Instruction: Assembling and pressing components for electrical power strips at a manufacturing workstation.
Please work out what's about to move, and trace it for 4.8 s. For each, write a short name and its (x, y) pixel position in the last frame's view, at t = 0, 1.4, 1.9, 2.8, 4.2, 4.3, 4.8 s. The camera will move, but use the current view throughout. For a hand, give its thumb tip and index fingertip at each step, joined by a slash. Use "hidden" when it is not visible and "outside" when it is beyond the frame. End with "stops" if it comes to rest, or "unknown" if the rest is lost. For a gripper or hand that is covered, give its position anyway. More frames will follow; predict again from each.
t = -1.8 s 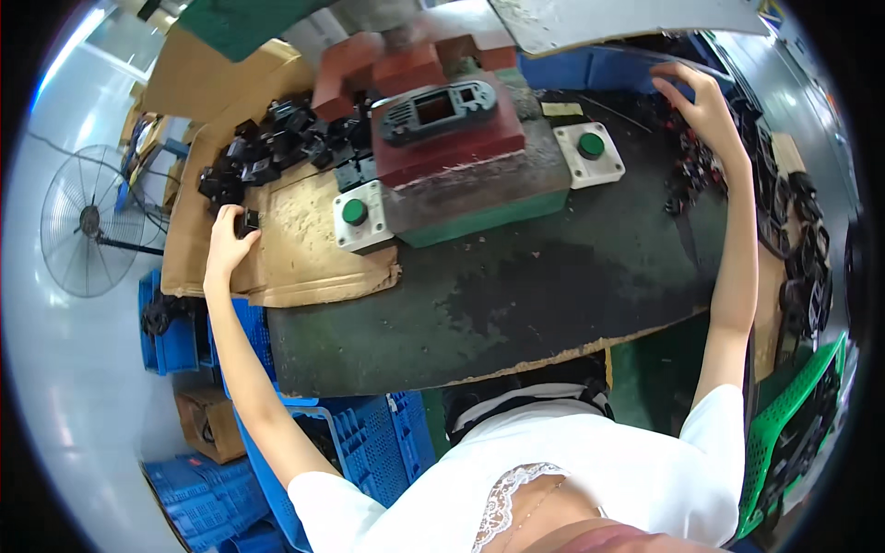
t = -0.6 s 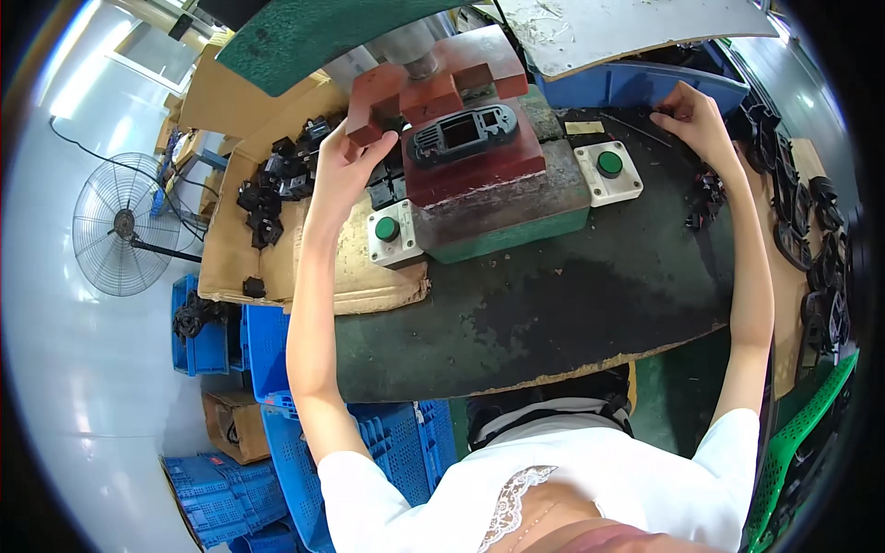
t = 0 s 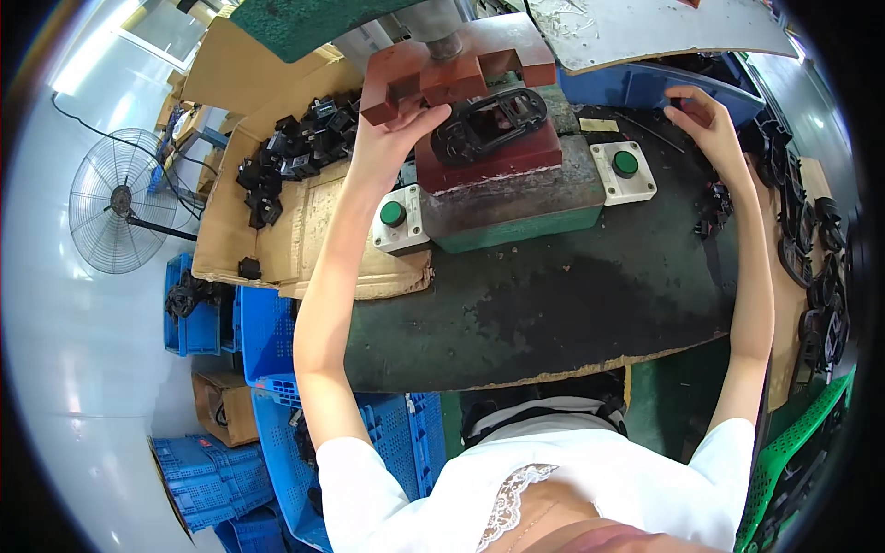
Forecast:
black power strip faceplate: (489, 124) (487, 118) (483, 119) (483, 119) (483, 119) (483, 119) (435, 126)
black socket module: hidden (467, 113) (480, 111) (485, 113) (485, 113) (485, 113) (333, 225)
red rocker switch: (676, 104) (524, 94) (516, 98) (519, 100) (518, 104) (518, 104) (349, 206)
left hand: (445, 109)/(420, 71) (474, 130)/(463, 95) (481, 133)/(477, 103) (404, 225)/(404, 217) (406, 201)/(399, 184) (416, 183)/(403, 154) (452, 144)/(430, 104)
right hand: (669, 109)/(669, 96) (527, 103)/(525, 81) (520, 108)/(519, 93) (523, 107)/(514, 86) (815, 144)/(819, 138) (810, 165)/(815, 157) (788, 175)/(792, 180)

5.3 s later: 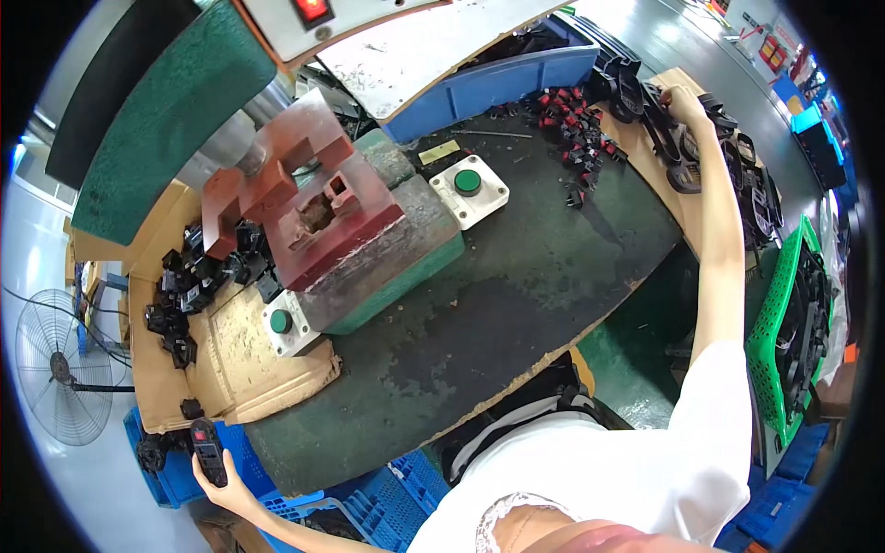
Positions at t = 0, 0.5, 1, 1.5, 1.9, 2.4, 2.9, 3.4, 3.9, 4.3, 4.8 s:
black power strip faceplate: (209, 452) (214, 469) (221, 466) hidden hidden hidden hidden hidden hidden hidden hidden
black power strip faceplate: (668, 119) (631, 101) (560, 75) (302, 247) (304, 213) (311, 214) stops
black socket module: (207, 451) (216, 474) (222, 469) hidden hidden hidden hidden hidden hidden hidden hidden
black socket module: hidden hidden hidden (178, 361) (173, 336) (204, 318) (223, 262) (287, 220) (298, 208) (309, 207) (308, 209)
red rocker switch: (201, 434) (206, 459) (211, 453) hidden hidden hidden hidden hidden hidden hidden hidden
red rocker switch: hidden hidden hidden hidden hidden hidden hidden (532, 119) (520, 116) (379, 142) (331, 184)
left hand: (220, 452)/(194, 452) (237, 466)/(198, 470) (241, 463)/(203, 467) (195, 371)/(187, 358) (195, 352)/(192, 339) (217, 318)/(191, 307) (239, 251)/(225, 221) (280, 235)/(255, 195) (316, 217)/(290, 194) (312, 223)/(304, 200) (266, 303)/(260, 296)
right hand: (669, 102)/(662, 100) (669, 95)/(664, 82) (575, 75)/(565, 53) (339, 245)/(294, 244) (338, 214)/(303, 216) (456, 136)/(419, 103) (561, 114)/(547, 109) (544, 118)/(532, 112) (524, 121)/(513, 109) (385, 148)/(366, 138) (342, 183)/(333, 175)

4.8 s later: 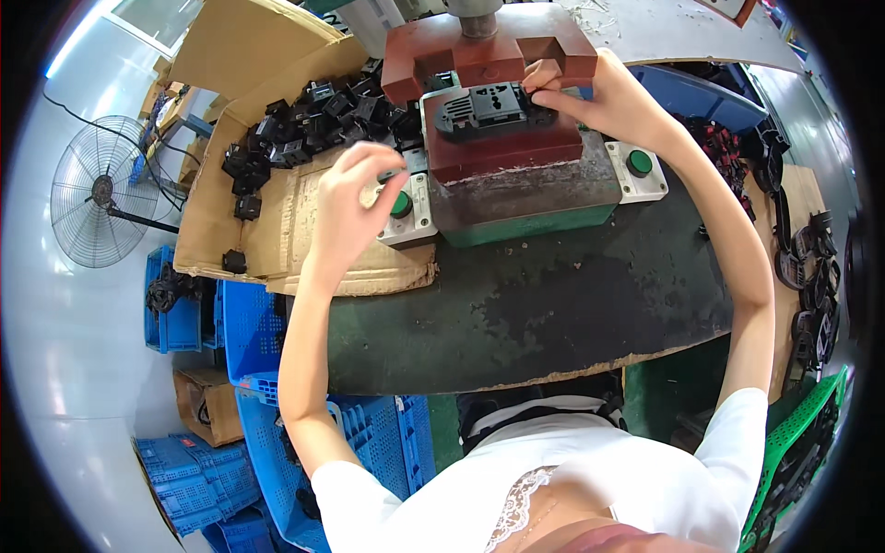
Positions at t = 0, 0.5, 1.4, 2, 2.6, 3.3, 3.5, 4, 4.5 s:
black power strip faceplate: (495, 109) (495, 109) (499, 108) (502, 107) (503, 139) (415, 219) (323, 266) (268, 327) (259, 344)
black power strip faceplate: hidden hidden hidden (819, 219) (818, 217) (685, 95) (609, 116) (522, 95) (500, 118)
black socket module: (495, 102) (495, 102) (497, 104) (498, 106) (486, 143) (414, 222) (315, 270) (266, 333) (254, 348)
red rocker switch: (530, 93) (533, 94) (531, 96) (530, 97) (532, 129) (448, 215) (341, 254) (276, 311) (258, 331)
left hand: (400, 174)/(398, 164) (403, 222)/(406, 202) (402, 234)/(394, 215) (504, 139)/(489, 85) (492, 171)/(474, 107) (390, 248)/(392, 187) (319, 288)/(286, 247) (289, 340)/(245, 317) (265, 353)/(229, 346)
right hand: (542, 98)/(535, 86) (575, 91)/(570, 72) (668, 175)/(675, 162) (804, 216)/(807, 218) (807, 221)/(813, 219) (750, 84)/(723, 66) (681, 97)/(650, 71) (572, 50)/(558, 46) (515, 126)/(489, 80)

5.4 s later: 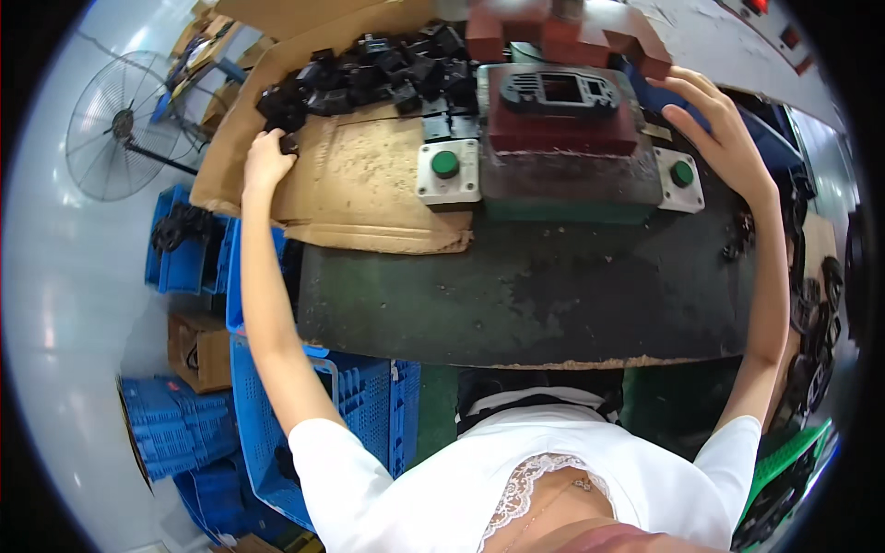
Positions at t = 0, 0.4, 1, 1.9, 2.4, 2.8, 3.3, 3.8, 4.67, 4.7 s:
black socket module: (288, 144) (285, 119) (340, 110) (540, 82) (554, 83) stops
red rocker switch: hidden hidden (749, 215) (717, 202) (647, 112) (587, 80) stops
left hand: (288, 152)/(283, 134) (265, 116)/(281, 94) (337, 118)/(342, 99) (539, 91)/(530, 55) (552, 106)/(544, 75) (511, 115)/(512, 88) (443, 183)/(449, 161) (441, 179)/(441, 142) (447, 184)/(443, 167) (447, 184)/(442, 168)
right hand: (671, 111)/(663, 76) (765, 164)/(762, 156) (748, 219)/(748, 210) (717, 208)/(719, 192) (654, 127)/(646, 101) (587, 92)/(586, 71) (602, 93)/(597, 75) (601, 93)/(603, 78) (692, 178)/(688, 159) (691, 173)/(688, 154)

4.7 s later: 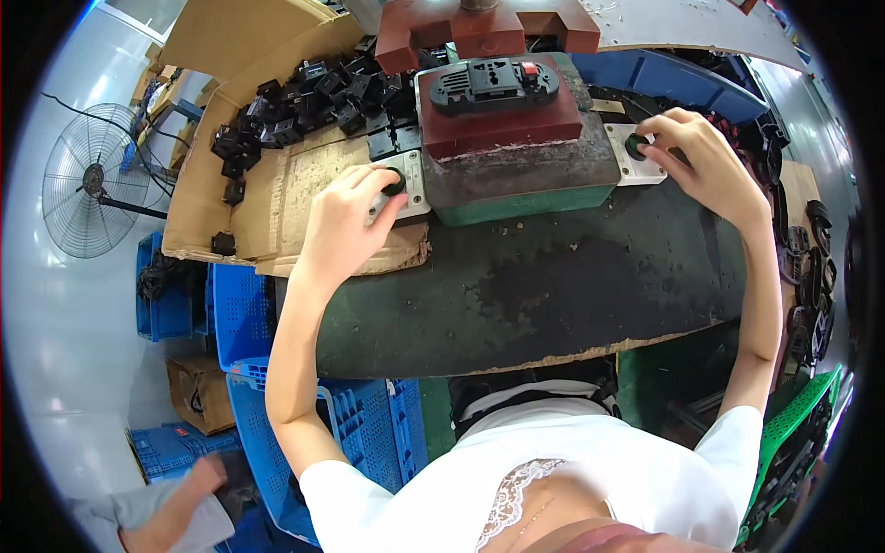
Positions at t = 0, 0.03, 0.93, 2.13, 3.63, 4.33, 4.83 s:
black power strip faceplate: (494, 86) (494, 86) (494, 86) (500, 85) (259, 271) (240, 317) hidden
black power strip faceplate: hidden hidden hidden (771, 159) (592, 79) (524, 66) (490, 88)
black socket module: (492, 79) (492, 79) (492, 79) (490, 85) (250, 277) (236, 320) hidden
red rocker switch: (530, 71) (530, 71) (530, 71) (532, 78) (271, 249) (245, 304) hidden
left hand: (400, 197)/(393, 182) (400, 198)/(393, 182) (397, 203)/(390, 185) (496, 120)/(467, 59) (275, 290)/(236, 258) (250, 328)/(222, 312) (273, 229)/(260, 210)
right hand: (653, 151)/(647, 131) (652, 145)/(646, 126) (640, 137)/(630, 114) (770, 177)/(777, 174) (569, 17)/(555, 26) (510, 41)/(494, 31) (438, 102)/(419, 81)

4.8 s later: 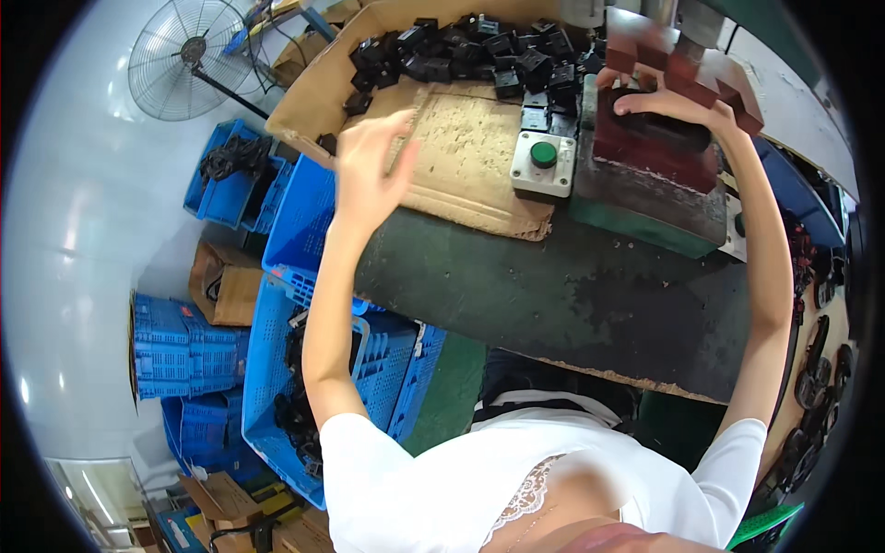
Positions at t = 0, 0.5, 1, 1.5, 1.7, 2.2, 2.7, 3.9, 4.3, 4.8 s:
black socket module: hidden (535, 112) (432, 39) (538, 60) (583, 84) (653, 107) (663, 111) stops
red rocker switch: hidden hidden hidden (811, 266) (813, 265) (805, 261) (755, 160) (698, 123) stops
left hand: (411, 143)/(409, 119) (518, 112)/(547, 106) (413, 30)/(439, 24) (531, 73)/(535, 33) (584, 104)/(586, 60) (661, 130)/(656, 90) (659, 131)/(667, 102) (530, 168)/(537, 160) (534, 162)/(547, 152) (535, 164)/(547, 157)
right hand: (615, 108)/(602, 81) (726, 144)/(715, 127) (819, 257)/(817, 250) (814, 272)/(811, 261) (819, 276)/(817, 260) (805, 276)/(804, 261) (760, 177)/(759, 150) (755, 239)/(763, 210) (755, 248)/(759, 234) (755, 248)/(760, 236)

